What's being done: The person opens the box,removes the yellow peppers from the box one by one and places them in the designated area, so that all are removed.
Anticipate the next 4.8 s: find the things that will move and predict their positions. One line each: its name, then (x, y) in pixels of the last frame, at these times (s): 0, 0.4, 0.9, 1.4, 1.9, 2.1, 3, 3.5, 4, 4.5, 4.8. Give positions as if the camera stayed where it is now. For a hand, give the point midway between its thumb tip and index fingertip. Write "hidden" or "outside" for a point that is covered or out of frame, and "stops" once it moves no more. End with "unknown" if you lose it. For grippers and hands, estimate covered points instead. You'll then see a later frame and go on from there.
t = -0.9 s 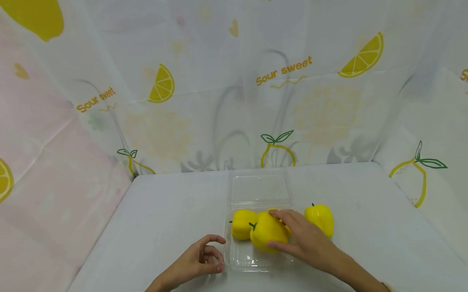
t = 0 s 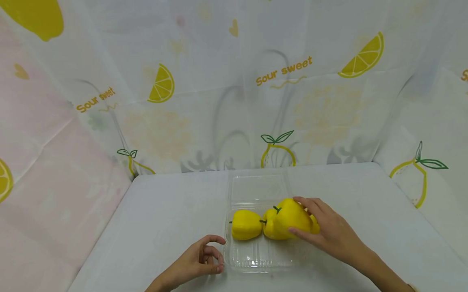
yellow bell pepper: (293, 218) (305, 212) (319, 206) (330, 203) (340, 201) (345, 202) (347, 213) (345, 218) stops
right hand: (288, 216) (301, 209) (315, 203) (325, 199) (338, 196) (342, 196) (346, 207) (344, 209) (343, 211) (346, 207) (342, 205)

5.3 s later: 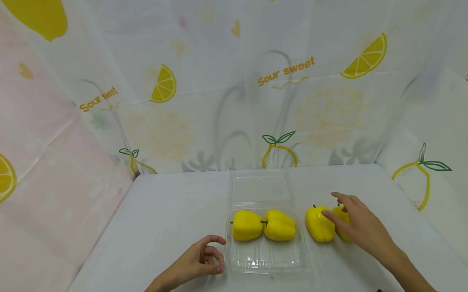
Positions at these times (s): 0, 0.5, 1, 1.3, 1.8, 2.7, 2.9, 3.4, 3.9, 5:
right hand: (324, 205) (309, 208) (293, 218) (287, 221) (280, 225) (275, 224) (274, 224) (273, 225) (272, 225) (279, 220)

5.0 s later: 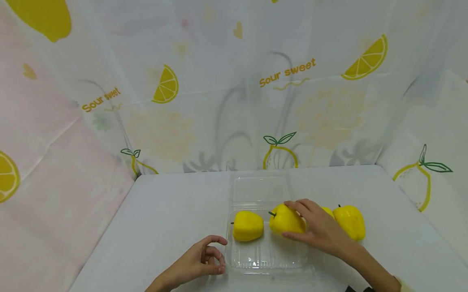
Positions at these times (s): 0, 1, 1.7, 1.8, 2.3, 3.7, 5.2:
yellow bell pepper: (287, 221) (305, 212) (317, 214) (319, 214) (324, 218) (341, 239) (336, 264)
right hand: (280, 220) (302, 211) (313, 212) (314, 213) (321, 217) (336, 232) (330, 255)

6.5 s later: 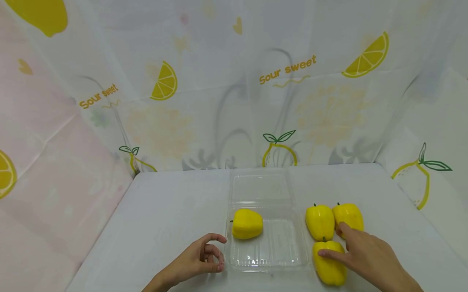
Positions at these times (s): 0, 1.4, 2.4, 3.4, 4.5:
right hand: (326, 245) (279, 224) (256, 228) (244, 227) (233, 224)

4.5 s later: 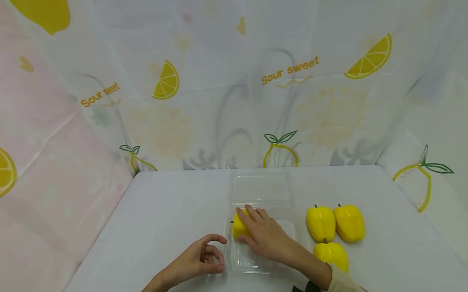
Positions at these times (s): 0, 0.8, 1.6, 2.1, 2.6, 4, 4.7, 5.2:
yellow bell pepper: (248, 225) (249, 226) (250, 227) (257, 225) (270, 223) (304, 220) (320, 222) (333, 225)
right hand: (234, 224) (238, 225) (242, 229) (249, 228) (262, 222) (297, 217) (314, 218) (328, 220)

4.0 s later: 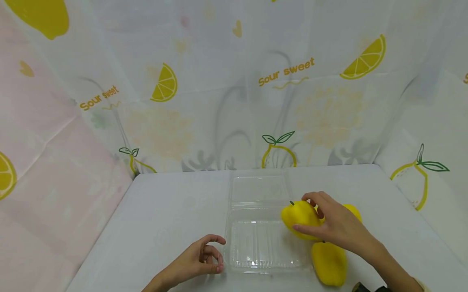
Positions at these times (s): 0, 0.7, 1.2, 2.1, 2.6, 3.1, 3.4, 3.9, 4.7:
yellow bell pepper: (301, 219) (317, 221) (330, 224) (356, 234) (369, 244) (371, 257) (368, 259) stops
right hand: (295, 216) (312, 217) (325, 219) (350, 226) (361, 235) (362, 248) (360, 252) (359, 256) unknown

